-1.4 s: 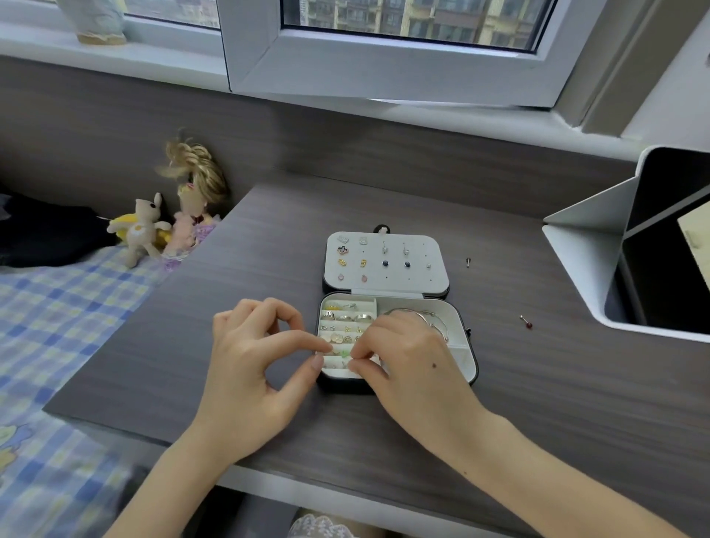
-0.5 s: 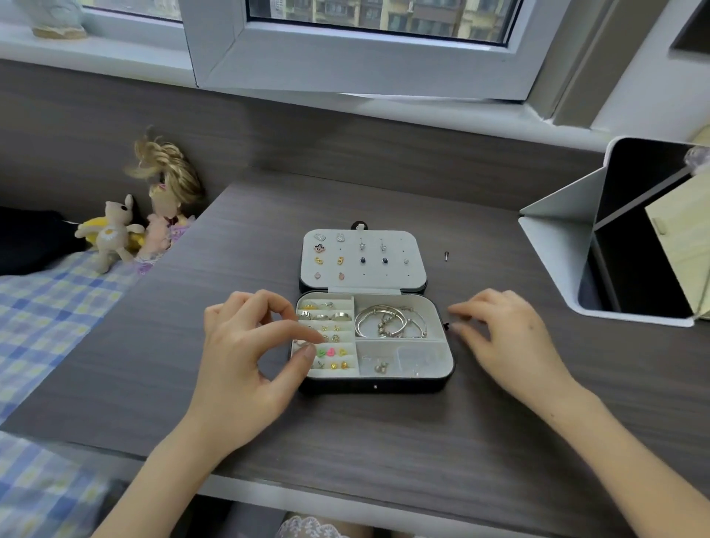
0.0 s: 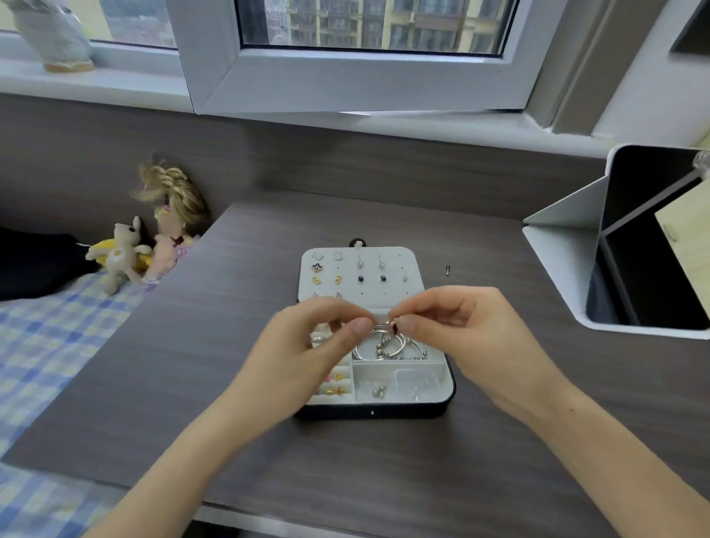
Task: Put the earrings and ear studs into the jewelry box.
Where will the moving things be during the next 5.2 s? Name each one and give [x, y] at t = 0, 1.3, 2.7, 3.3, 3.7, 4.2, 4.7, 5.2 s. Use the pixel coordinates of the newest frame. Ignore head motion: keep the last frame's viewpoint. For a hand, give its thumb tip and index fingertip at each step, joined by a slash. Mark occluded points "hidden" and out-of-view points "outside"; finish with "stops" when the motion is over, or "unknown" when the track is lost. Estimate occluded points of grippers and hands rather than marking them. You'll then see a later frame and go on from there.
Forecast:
black clover ear stud: [393, 326] [340, 266] [337, 263] [337, 263] hidden hidden hidden hidden
white earring panel of the jewelry box: [361, 277] [361, 277] [361, 277] [358, 271] [351, 261] [342, 293] [349, 297] [342, 295]
left hand: [382, 320]/[382, 330] [306, 244]/[309, 244] [292, 244]/[292, 244] [297, 254]/[301, 254] [299, 246]/[304, 246] [341, 275]/[342, 279] [346, 295]/[351, 298] [355, 293]/[356, 295]
right hand: [392, 326]/[388, 318] [342, 258]/[338, 266] [360, 235]/[374, 248] [355, 225]/[370, 241] [331, 244]/[351, 224] [338, 292]/[376, 290] stops

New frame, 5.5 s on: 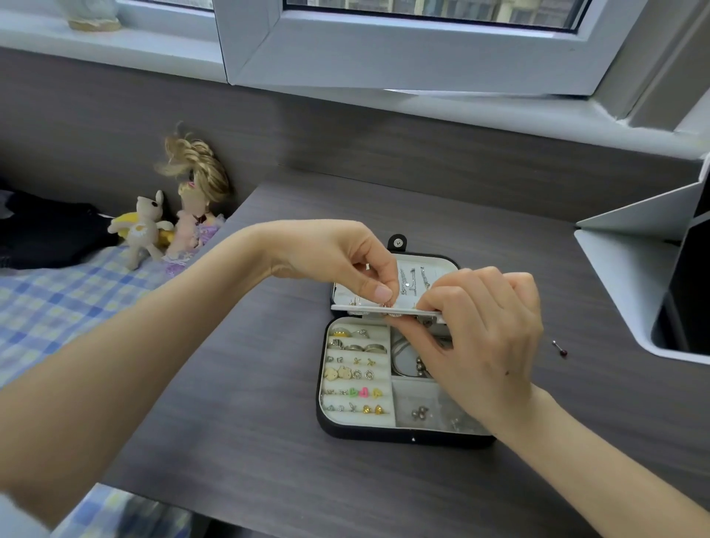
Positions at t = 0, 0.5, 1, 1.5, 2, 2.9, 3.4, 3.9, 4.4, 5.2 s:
black clover ear stud: hidden [387, 287] [381, 258] stops
red gem ear stud: hidden hidden hidden [461, 283] [476, 304] [479, 297] [479, 295] [464, 260] [462, 229] [457, 240]
white earring panel of the jewelry box: [399, 311] [402, 287] [399, 276] [408, 279] stops
left hand: [395, 303]/[393, 308] [387, 285]/[406, 269] [364, 232]/[367, 219] [448, 257]/[444, 256] [466, 285]/[458, 290] [477, 271]/[475, 314] [478, 282]/[468, 302] [461, 242]/[443, 278] [457, 245]/[450, 231] [452, 252]/[439, 251]
right hand: [386, 300]/[434, 304] [380, 275]/[418, 260] [495, 269]/[487, 265] [463, 281]/[458, 288] [474, 304]/[471, 323] [477, 293]/[468, 310] [476, 297]/[472, 310] [469, 260]/[467, 268] [483, 216]/[471, 224] [467, 239]/[462, 221]

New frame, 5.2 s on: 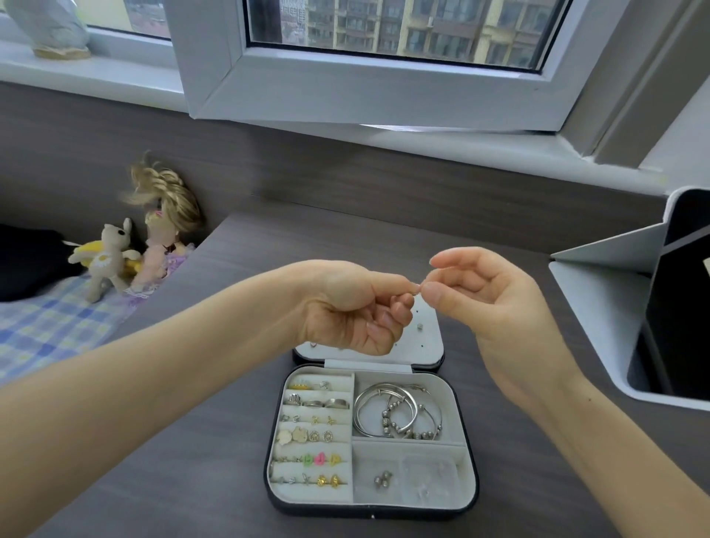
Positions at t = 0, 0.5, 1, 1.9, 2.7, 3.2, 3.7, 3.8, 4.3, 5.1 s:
red gem ear stud: [420, 287] [428, 291] [427, 290] [414, 291] [434, 329] [454, 367] [451, 379] stops
white earring panel of the jewelry box: [369, 328] [369, 328] [369, 328] [369, 328] [374, 313] [373, 360] stops
left hand: [418, 297]/[402, 299] [417, 289]/[401, 300] [387, 251]/[372, 275] [359, 247]/[343, 272] [379, 197]/[364, 235] [460, 322]/[423, 337] [468, 344]/[447, 371] [469, 342]/[447, 371] [474, 350]/[451, 377] [470, 350]/[439, 363]
right hand: [427, 291]/[425, 269] [428, 295]/[427, 299] [437, 288]/[428, 295] [418, 293]/[410, 296] [436, 290]/[443, 270] [458, 366]/[474, 359] [456, 374]/[474, 367] stops

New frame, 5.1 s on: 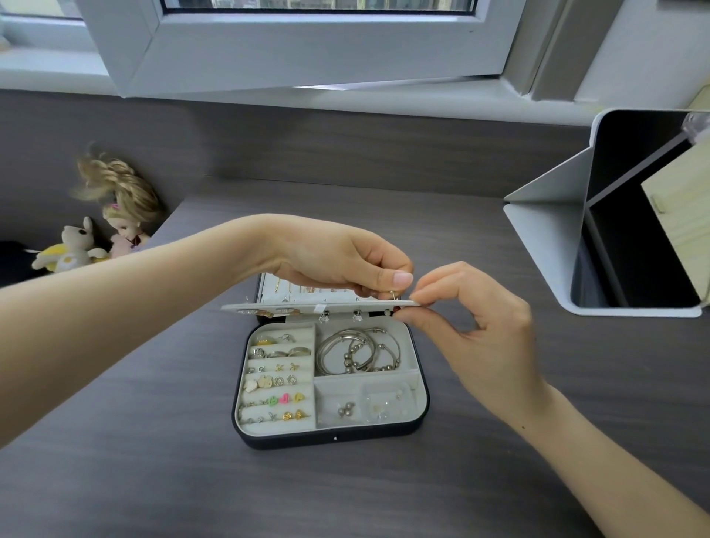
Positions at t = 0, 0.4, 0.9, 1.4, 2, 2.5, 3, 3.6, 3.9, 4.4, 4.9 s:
left hand: [410, 282]/[382, 298] [413, 289]/[388, 301] [393, 292]/[399, 299] [400, 279]/[399, 295] [404, 280]/[389, 304] [395, 287]/[391, 301] [383, 287]/[374, 295] [389, 291]/[381, 296] [397, 296]/[381, 298] [390, 289]/[392, 305] [389, 290]/[391, 302]

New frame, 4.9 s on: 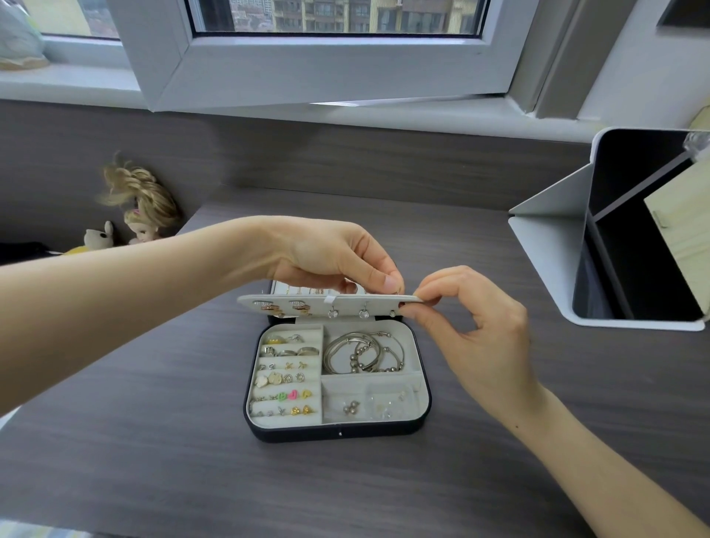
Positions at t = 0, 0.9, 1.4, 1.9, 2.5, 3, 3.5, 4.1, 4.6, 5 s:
red gem ear stud: [402, 305] [401, 304] [401, 305] [401, 305] [401, 304] [401, 305] [401, 306] [402, 299] [395, 254] [395, 254]
red gem ear stud: hidden hidden hidden hidden hidden hidden hidden hidden [487, 327] [412, 234]
white earring panel of the jewelry box: [332, 305] [331, 305] [331, 305] [332, 305] [333, 304] [332, 305] [332, 305] [332, 302] [331, 276] [332, 273]
left hand: [394, 293]/[396, 305] [407, 284]/[403, 302] [390, 297]/[416, 287] [394, 295]/[400, 290] [413, 281]/[395, 296] [407, 290]/[407, 290] [413, 287]/[390, 304] [394, 318]/[406, 291] [394, 247]/[404, 234] [404, 227]/[410, 217]
right hand: [407, 299]/[418, 295] [407, 298]/[418, 294] [405, 298]/[418, 295] [406, 300]/[419, 297] [406, 299]/[417, 294] [405, 297]/[418, 295] [407, 299]/[418, 296] [404, 294]/[417, 288] [491, 325]/[496, 329] [410, 241]/[411, 258]

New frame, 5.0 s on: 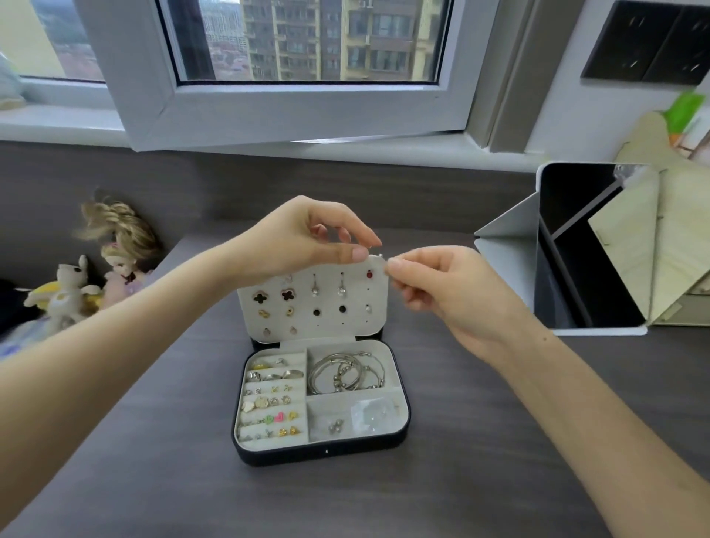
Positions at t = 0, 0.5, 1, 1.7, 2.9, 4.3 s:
red gem ear stud: [384, 260] [365, 247] [362, 242] [356, 242] [346, 216] [365, 296]
left hand: [377, 254]/[382, 245] [376, 232]/[361, 248] [371, 225]/[357, 250] [354, 233]/[352, 248] [349, 208]/[334, 250] [351, 205]/[334, 240]
right hand: [383, 266]/[384, 282] [362, 250]/[359, 265] [356, 244]/[354, 258] [358, 241]/[355, 255] [343, 220]/[343, 224] [370, 294]/[373, 298]

